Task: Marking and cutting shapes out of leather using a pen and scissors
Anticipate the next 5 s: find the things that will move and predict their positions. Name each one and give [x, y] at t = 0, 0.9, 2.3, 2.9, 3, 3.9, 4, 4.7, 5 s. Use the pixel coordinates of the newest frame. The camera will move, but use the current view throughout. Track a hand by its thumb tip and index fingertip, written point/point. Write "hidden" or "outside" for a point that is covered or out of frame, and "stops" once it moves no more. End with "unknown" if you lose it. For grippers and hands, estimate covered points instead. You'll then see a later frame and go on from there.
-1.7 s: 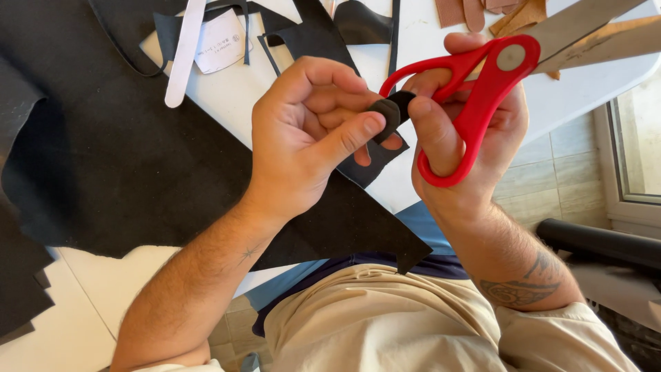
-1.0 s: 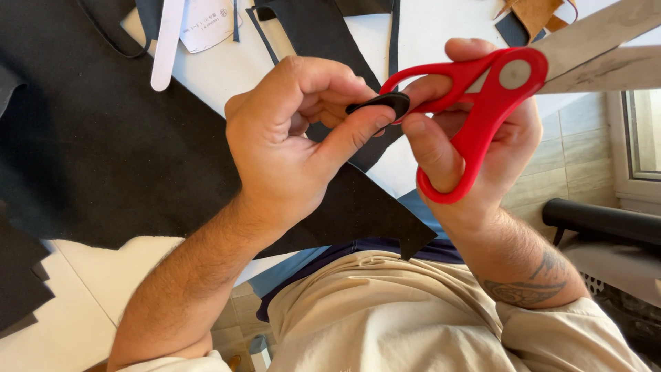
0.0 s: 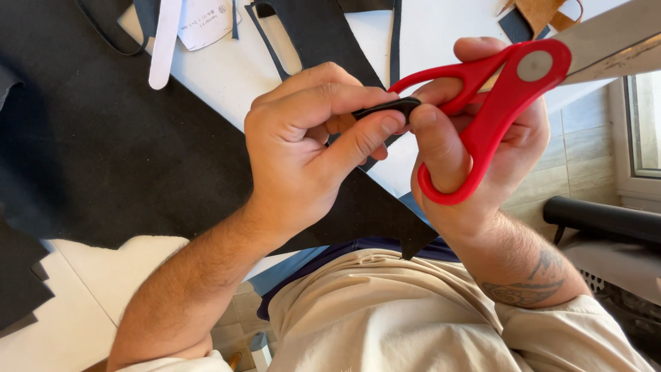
red-handled scissors: [527, 72] [423, 167] [450, 153] [482, 147] [492, 143] [541, 125] [525, 121] [398, 169] [395, 166]
small black oval leather piece: [388, 107] [380, 140] [383, 170] [409, 157] [420, 157] [427, 176] [417, 168] [384, 140] [379, 137]
left hand: [397, 120]/[391, 101] [392, 140]/[382, 143] [402, 168]/[384, 169] [413, 161]/[409, 138] [420, 170]/[417, 139] [413, 191]/[445, 142] [437, 181]/[435, 142] [394, 146]/[384, 155] [388, 142]/[380, 150]
right hand: [423, 104]/[471, 61] [406, 197]/[408, 175] [446, 157]/[463, 142] [441, 176]/[451, 134] [448, 182]/[452, 135] [452, 170]/[473, 107] [438, 162]/[457, 118] [374, 194]/[393, 206] [378, 186]/[406, 206]

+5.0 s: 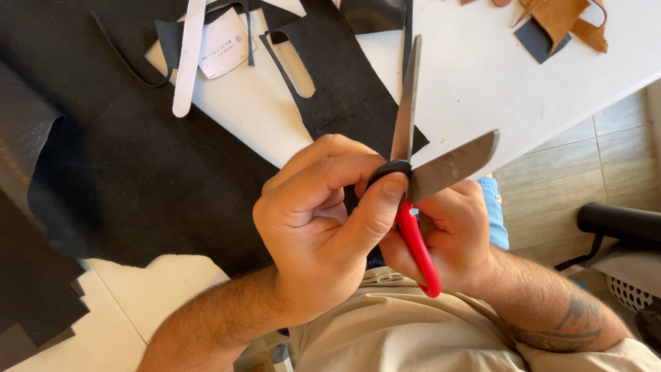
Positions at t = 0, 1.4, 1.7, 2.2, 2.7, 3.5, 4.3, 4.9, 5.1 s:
red-handled scissors: [408, 190] [409, 194] [419, 191] [433, 197] [431, 212] [427, 214] [434, 209] [530, 130] [549, 98]
small black oval leather piece: [386, 170] [385, 174] [381, 175] [396, 181] [397, 194] [392, 197] [386, 196] [320, 125] [320, 128]
left hand: [395, 177]/[389, 183] [393, 176]/[385, 185] [388, 177]/[382, 185] [404, 188]/[405, 182] [405, 194]/[407, 205] [405, 194]/[405, 204] [400, 192]/[403, 201] [244, 79]/[348, 34] [292, 105]/[347, 23]
right hand: [390, 211]/[421, 231] [403, 211]/[425, 230] [398, 206]/[427, 216] [411, 220]/[426, 218] [410, 235]/[432, 227] [415, 245]/[428, 230] [416, 233]/[427, 215] [482, 154]/[504, 129] [502, 131]/[556, 75]

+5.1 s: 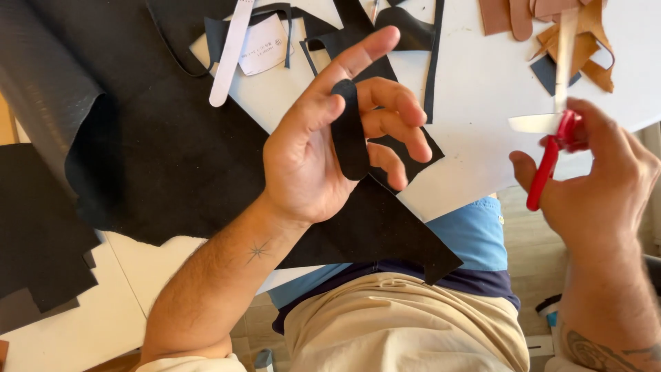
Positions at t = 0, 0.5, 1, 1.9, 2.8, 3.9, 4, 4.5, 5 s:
red-handled scissors: [559, 126] [513, 82] stops
small black oval leather piece: [349, 130] [461, 192] hidden hidden [540, 5] stops
black leather offcut with oval slot: [372, 68] [372, 68] [372, 68] [372, 68] [372, 68] [373, 93] [362, 78] [294, 97] [326, 96]
left hand: [345, 100]/[394, 37] [444, 189]/[474, 165] [394, 240]/[406, 207] [308, 219]/[307, 210] [302, 226]/[302, 218] [338, 98]/[337, 42] [330, 70]/[331, 28] [279, 147]/[275, 112] [313, 220]/[300, 214]
right hand: [513, 153]/[567, 107] [527, 130]/[550, 94] [402, 229]/[407, 234] unknown

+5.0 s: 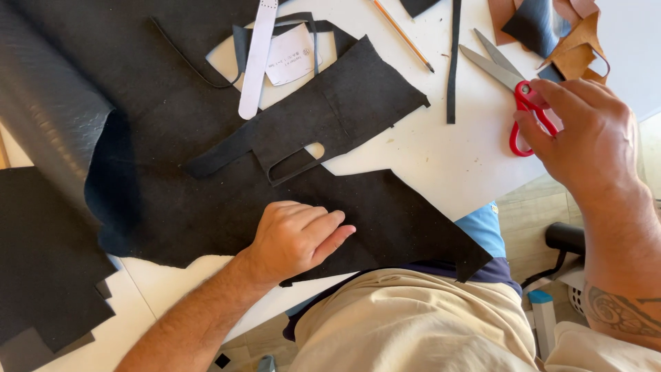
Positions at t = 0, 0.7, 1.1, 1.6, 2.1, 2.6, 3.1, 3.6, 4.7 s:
glossy black leather scrap: [535, 25] [535, 25] [535, 25] [532, 12] outside outside hidden hidden hidden
black leather scrap with thin tail: [418, 5] [418, 5] outside [410, 102] [342, 177] [368, 168] [368, 166] [394, 168] [442, 136]
tan half-round leather template: hidden hidden hidden hidden hidden hidden hidden [569, 38] [448, 145]
left hand: [353, 226]/[337, 221] [404, 68]/[401, 45] outside [401, 101]/[384, 91] [343, 182]/[328, 179] [366, 167]/[357, 166] [369, 165]/[359, 164] [393, 169]/[382, 151] [432, 156]/[436, 122]
right hand: [526, 111]/[535, 86] [557, 130]/[559, 124] [610, 110]/[614, 103] [529, 35]/outside outside outside [547, 10]/outside [559, 40]/[573, 18] [444, 131]/[441, 131]

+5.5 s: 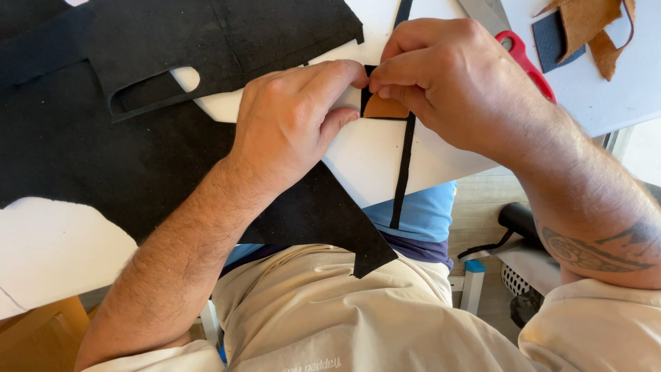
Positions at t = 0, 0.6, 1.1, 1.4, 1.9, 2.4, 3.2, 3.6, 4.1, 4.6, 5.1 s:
black leather scrap with thin tail: [380, 91] [380, 88] [379, 87] [379, 86] [378, 85] [378, 85] [376, 89] [395, 77] [386, 73] [387, 74] [384, 81]
tan half-round leather template: [385, 107] [385, 106] [382, 107] [382, 107] [382, 107] [383, 108] [384, 114] [386, 101] [378, 102] [380, 102] [371, 104]
left hand: [352, 115]/[353, 84] [363, 110]/[353, 84] [358, 107]/[354, 85] [362, 102]/[346, 96] [363, 100]/[355, 105] [363, 106]/[360, 108] [375, 102]/[354, 106] [365, 102]/[350, 105] [371, 109]/[355, 97] [371, 109]/[352, 101] [356, 115]/[348, 102]
right hand: [373, 84]/[375, 89] [374, 84]/[374, 86] [372, 88]/[370, 87] [374, 84]/[371, 86] [374, 86]/[371, 84] [371, 86]/[374, 89] [372, 92]/[377, 86] [411, 104]/[430, 94] [381, 106]/[391, 96] [388, 110]/[396, 92] [402, 35]/[394, 35]

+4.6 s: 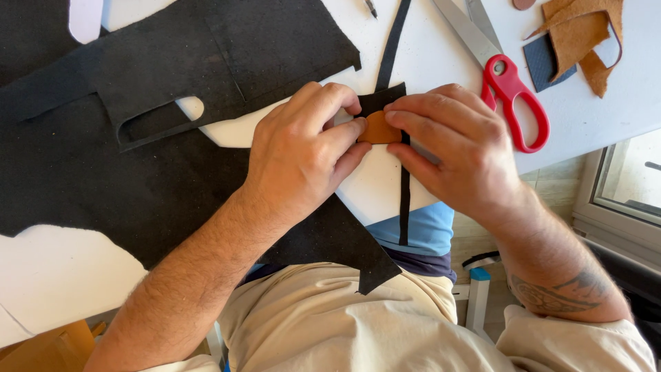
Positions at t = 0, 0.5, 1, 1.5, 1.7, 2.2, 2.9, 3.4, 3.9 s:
black leather scrap with thin tail: [385, 102] [382, 108] [375, 110] [382, 108] [386, 114] [380, 108] [377, 107] [365, 109] [365, 109]
tan half-round leather template: [379, 128] [371, 130] [365, 133] [373, 132] [374, 135] [373, 132] stops
orange ballpoint pen: [370, 7] [370, 7] [398, 14] [432, 22] [462, 115] [420, 137] [420, 133] [436, 83] [421, 82]
long thin black leather strip: [393, 43] [388, 41] [395, 19] outside stops
left hand: [371, 134]/[352, 128] [357, 140]/[348, 128] [356, 139]/[341, 138] [361, 134]/[343, 140] [363, 132]/[354, 129] [359, 165]/[351, 170] [402, 221]/[380, 163] [404, 229]/[377, 155] [408, 222]/[381, 152]
right hand: [388, 135]/[395, 119] [399, 66]/[391, 66] unknown

